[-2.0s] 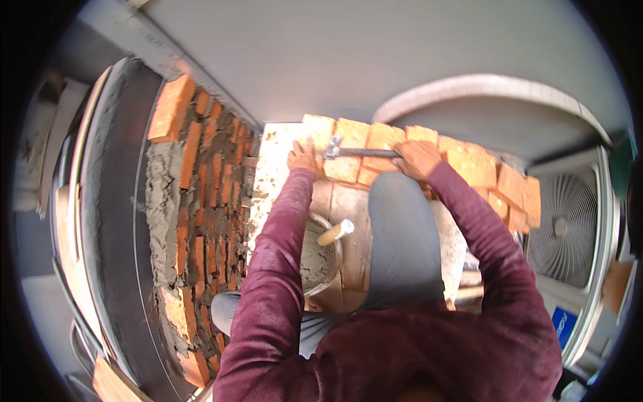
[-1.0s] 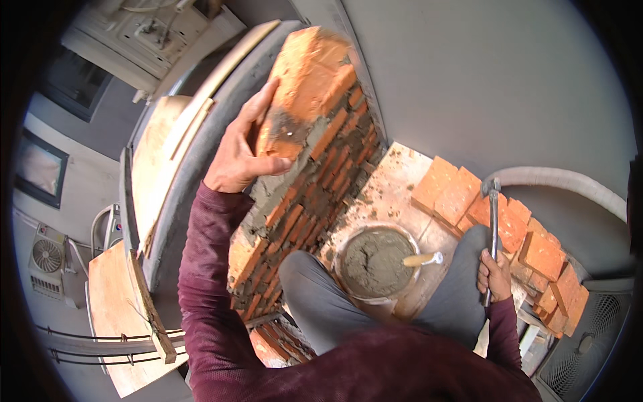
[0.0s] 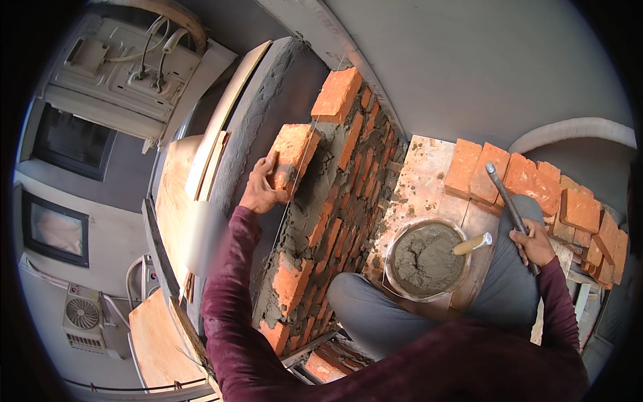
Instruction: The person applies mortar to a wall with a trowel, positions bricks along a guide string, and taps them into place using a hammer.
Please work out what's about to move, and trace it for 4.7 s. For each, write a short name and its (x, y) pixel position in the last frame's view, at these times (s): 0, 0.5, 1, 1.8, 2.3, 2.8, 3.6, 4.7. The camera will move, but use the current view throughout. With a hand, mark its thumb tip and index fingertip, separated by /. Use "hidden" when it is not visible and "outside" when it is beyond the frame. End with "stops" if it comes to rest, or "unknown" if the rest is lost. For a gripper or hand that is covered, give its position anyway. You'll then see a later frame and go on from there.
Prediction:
orange brick with dark stain: (292, 157) (308, 151) (310, 150) (317, 146) (311, 149) (313, 153) (318, 155) (328, 156)
brick hammer with dark handle: (511, 211) (505, 210) (486, 108) (272, 97) (260, 104) (327, 71) (310, 110) (298, 179)
left hand: (289, 200)/(279, 154) (309, 188)/(297, 152) (311, 196)/(297, 153) (317, 195)/(303, 150) (319, 189)/(303, 149) (311, 186)/(307, 151) (318, 203)/(316, 166) (321, 189)/(321, 170)
right hand: (513, 233)/(519, 238) (509, 235)/(514, 238) (483, 132)/(469, 112) (247, 96)/(249, 77) (233, 87)/(243, 75) (287, 73)/(297, 68) (302, 121)/(316, 123) (300, 168)/(299, 180)

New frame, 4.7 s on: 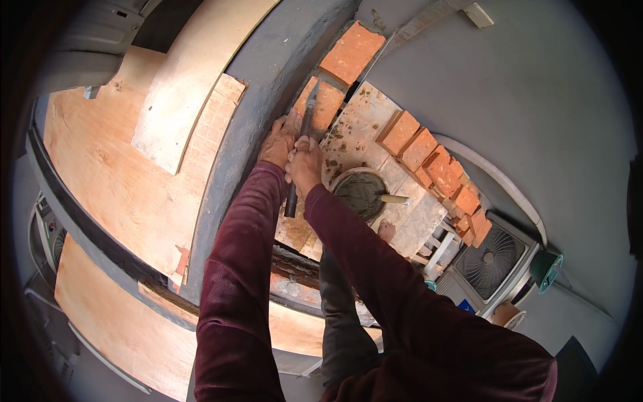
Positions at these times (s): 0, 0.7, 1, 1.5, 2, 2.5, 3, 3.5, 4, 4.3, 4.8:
orange brick with dark stain: (318, 107) (327, 109) (311, 112) (315, 115) (317, 113) (314, 114) (317, 113) (317, 111) (327, 116) stops
brick hammer with dark handle: (303, 141) (315, 144) (370, 186) (345, 178) (334, 172) (342, 149) (409, 128) (349, 109) (488, 118) (400, 112) (384, 106)
left hand: (303, 137)/(303, 114) (303, 136)/(300, 106) (281, 140)/(297, 113) (276, 136)/(301, 107) (280, 135)/(302, 105) (283, 131)/(301, 109) (284, 137)/(304, 108) (296, 126)/(306, 108) (314, 111)/(320, 79) (337, 89)/(335, 53) (338, 89)/(336, 53)
right hand: (311, 132)/(303, 139) (308, 132)/(300, 139) (351, 193)/(336, 200) (335, 191)/(331, 196) (325, 187)/(324, 187) (320, 157)/(314, 161) (363, 148)/(358, 144) (332, 112)/(333, 106) (467, 109)/(464, 105) (398, 101)/(390, 103) (380, 88)/(377, 91)

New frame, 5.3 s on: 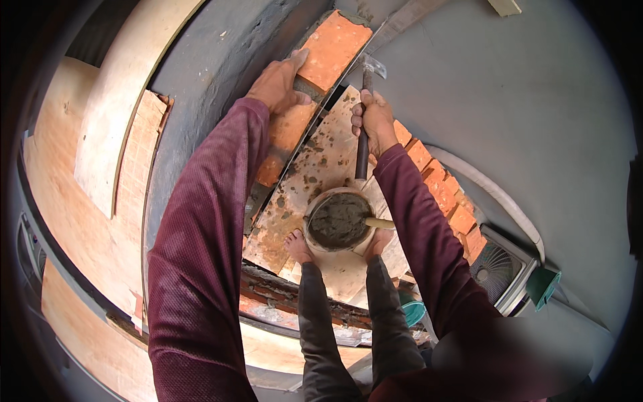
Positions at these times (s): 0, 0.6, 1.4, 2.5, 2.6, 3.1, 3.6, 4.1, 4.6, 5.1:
brick hammer with dark handle: (366, 116) (374, 131) (435, 186) (441, 187) stops
trowel with wooden handle: (373, 222) (373, 222) (373, 222) (318, 158) (314, 153) (285, 190) (349, 177) (360, 105) (377, 99) (377, 123)
left hand: (308, 97)/(306, 48) (309, 99)/(302, 48) (236, 169)/(266, 119) (235, 172)/(260, 118) (236, 172)/(261, 119) (237, 174)/(263, 122) (242, 175)/(266, 122) (255, 164)/(263, 120) (362, 346)/(349, 326) (395, 339)/(387, 333)
right hand: (365, 93)/(362, 95) (371, 119)/(367, 124) (438, 193)/(441, 186) (288, 196)/(296, 185) (282, 192)/(290, 180) (258, 240)/(261, 219) (319, 232)/(323, 217) (337, 181)/(351, 156) (379, 145)/(386, 129) (390, 171)/(390, 151)

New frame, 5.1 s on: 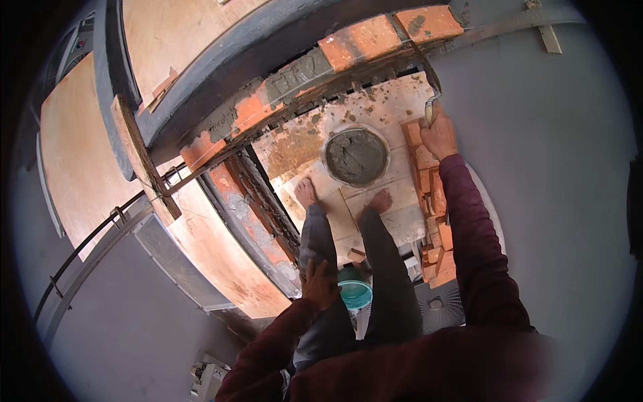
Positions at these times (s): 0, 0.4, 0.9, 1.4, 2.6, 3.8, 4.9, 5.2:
trowel with wooden handle: (431, 82) (393, 148) (363, 162) (371, 171) (338, 158) (301, 114) (386, 150) (390, 154)
left hand: (339, 288)/(335, 278) (326, 289)/(322, 282) (322, 293)/(319, 285) (328, 294)/(325, 291) (380, 254)/(379, 248) (385, 251)/(389, 246) (383, 261)/(387, 259) (381, 266)/(385, 264)
right hand: (422, 120)/(430, 107) (398, 174)/(399, 163) (363, 189)/(369, 183) (378, 192)/(382, 185) (357, 181)/(357, 166) (304, 142)/(313, 131) (393, 172)/(400, 165) (393, 170)/(397, 166)

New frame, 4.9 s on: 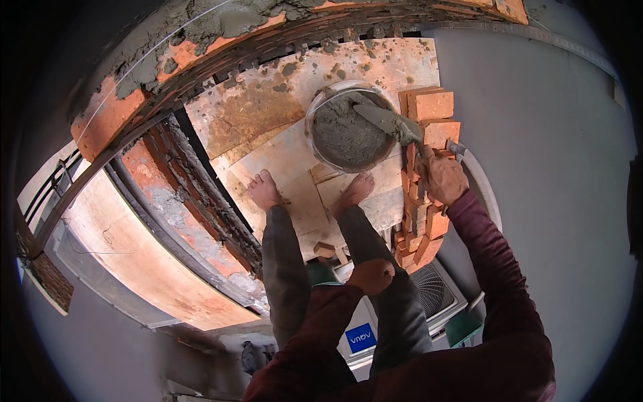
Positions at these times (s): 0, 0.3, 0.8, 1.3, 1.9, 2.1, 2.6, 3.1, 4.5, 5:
trowel with wooden handle: (397, 128) (385, 131) (364, 157) (370, 153) outside outside (327, 107) (181, 81) (215, 54) (304, 41)
left hand: (390, 273)/(392, 268) (386, 278)/(388, 274) (380, 282)/(381, 278) (368, 267)/(369, 264) (268, 178)/(265, 175) (274, 173)/(270, 169) (276, 173)/(274, 170) (280, 178)/(270, 166) (286, 189)/(267, 173) (286, 192)/(268, 174)
right hand: (420, 162)/(426, 152) (398, 154)/(400, 148) (363, 174)/(362, 164) (395, 181)/(393, 173) (474, 58)/(452, 20) outside (423, 194)/(426, 143) (224, 113)/(238, 105) (260, 127)/(271, 96) (329, 114)/(346, 96)

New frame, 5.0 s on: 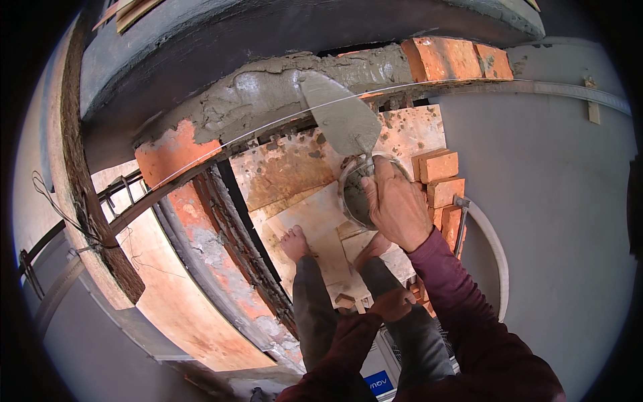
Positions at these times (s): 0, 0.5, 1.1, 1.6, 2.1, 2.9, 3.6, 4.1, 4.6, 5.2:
trowel with wooden handle: (350, 125) (355, 133) (407, 177) (376, 191) (390, 213) (416, 91) (404, 115) (393, 112) (365, 112) (387, 192)
left hand: (312, 247)/(297, 229) (396, 299)/(393, 288) (379, 318)/(374, 309) (361, 273)/(360, 272) (341, 268)/(342, 261) (349, 256)/(351, 248) (351, 252)/(365, 248) (354, 254)/(362, 248) (353, 259)/(363, 251) (372, 259)/(367, 251)
right hand: (368, 181)/(378, 167) (383, 173)/(388, 162) (430, 207)/(427, 193) (395, 213)/(396, 204) (411, 233)/(405, 225) (432, 139)/(439, 125) (432, 151)/(438, 156) (419, 150)/(427, 143) (382, 153)/(388, 149) (395, 212)/(396, 209)

